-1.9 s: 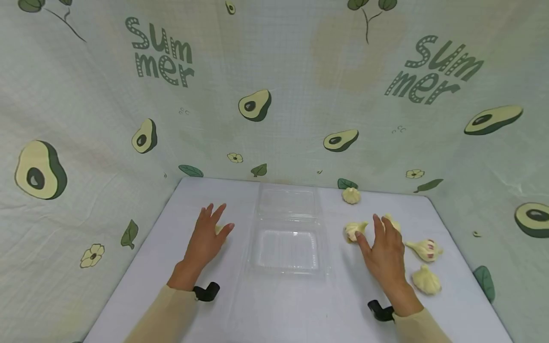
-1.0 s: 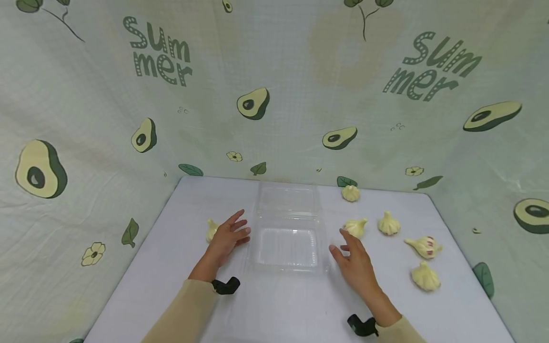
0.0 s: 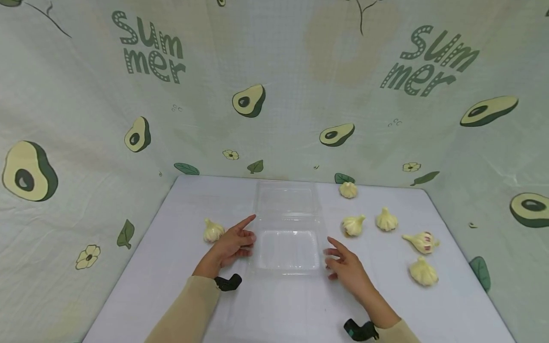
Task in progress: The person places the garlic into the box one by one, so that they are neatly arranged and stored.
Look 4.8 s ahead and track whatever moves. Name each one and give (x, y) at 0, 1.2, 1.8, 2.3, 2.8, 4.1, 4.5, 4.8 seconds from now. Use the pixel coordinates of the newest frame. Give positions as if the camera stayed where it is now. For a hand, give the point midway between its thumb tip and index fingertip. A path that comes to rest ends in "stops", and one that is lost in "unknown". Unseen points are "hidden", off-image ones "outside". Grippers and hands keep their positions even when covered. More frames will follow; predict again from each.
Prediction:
right hand: (330, 252) (335, 254) (334, 252) (333, 255) (333, 256) (336, 254) (354, 240) (367, 230)

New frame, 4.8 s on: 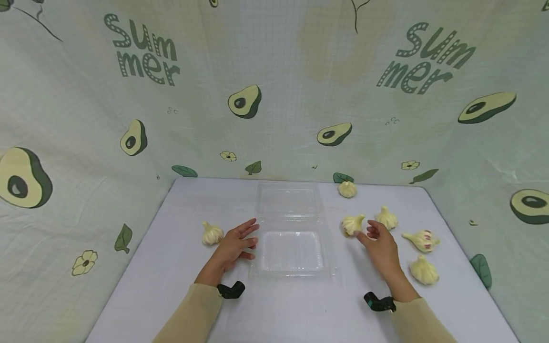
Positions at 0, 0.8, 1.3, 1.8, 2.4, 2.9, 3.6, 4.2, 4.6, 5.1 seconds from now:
white garlic bulb: (352, 225) (351, 226) (350, 226) (348, 226) (349, 226) (347, 220) (321, 211) (285, 218) (276, 229) (273, 238)
right hand: (366, 230) (362, 226) (359, 228) (355, 228) (354, 227) (351, 221) (323, 212) (286, 220) (275, 232) (274, 242)

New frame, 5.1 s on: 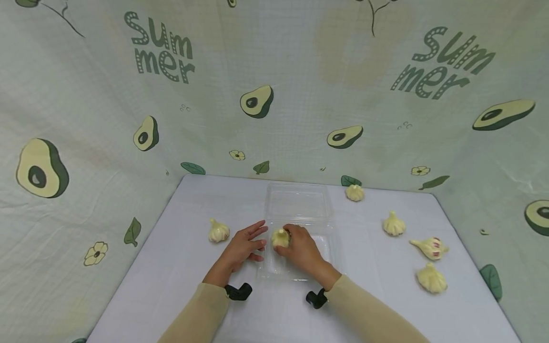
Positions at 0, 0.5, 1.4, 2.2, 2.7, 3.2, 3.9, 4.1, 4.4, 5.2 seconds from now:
white garlic bulb: (431, 279) (431, 279) (431, 279) (431, 279) (431, 279) (431, 279) (431, 279) (431, 279) (436, 281) (422, 271)
right hand: (281, 242) (280, 242) (280, 242) (300, 229) (353, 232) (406, 251) (453, 273) (451, 278) (444, 280) (428, 270)

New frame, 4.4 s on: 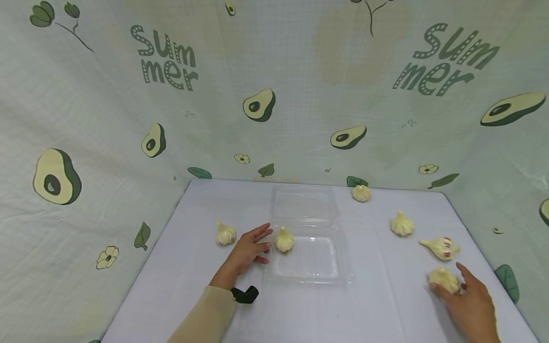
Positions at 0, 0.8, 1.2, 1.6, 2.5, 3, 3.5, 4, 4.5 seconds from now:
white garlic bulb: (443, 281) (429, 271) (415, 260) (395, 248) (351, 230) (329, 226) (315, 234) (309, 239) (304, 242)
right hand: (456, 281) (438, 271) (424, 263) (402, 251) (359, 233) (335, 230) (318, 237) (312, 242) (308, 246)

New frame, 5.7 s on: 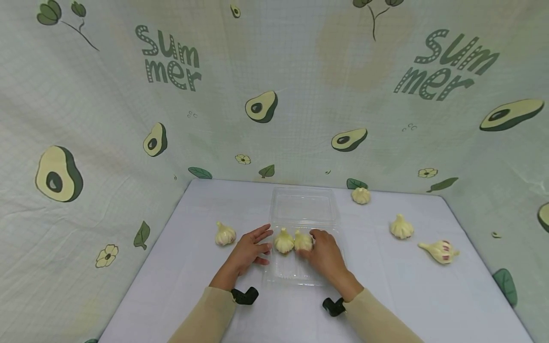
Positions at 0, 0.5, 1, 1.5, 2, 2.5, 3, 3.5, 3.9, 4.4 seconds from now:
white garlic bulb: (401, 228) (401, 228) (401, 228) (401, 228) (401, 228) (402, 227) (397, 228) (383, 226) (369, 224) (352, 227)
right hand: (306, 246) (306, 242) (338, 229) (396, 226) (415, 221) (411, 224) (403, 229) (387, 227) (374, 226) (358, 231)

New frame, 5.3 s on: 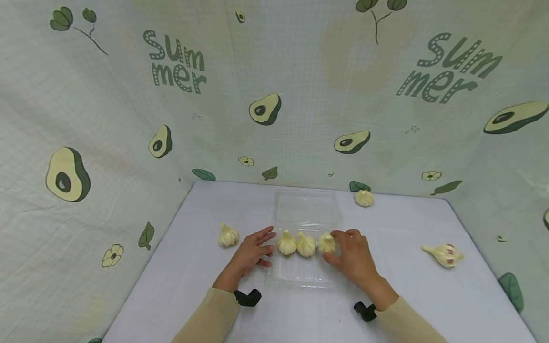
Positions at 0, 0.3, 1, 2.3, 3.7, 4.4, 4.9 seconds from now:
purple-streaked garlic bulb: (445, 255) (445, 255) (445, 255) (445, 255) (440, 251) (424, 247) (407, 241)
right hand: (332, 249) (329, 250) (331, 252) (365, 239) (449, 252) (432, 248) (414, 243)

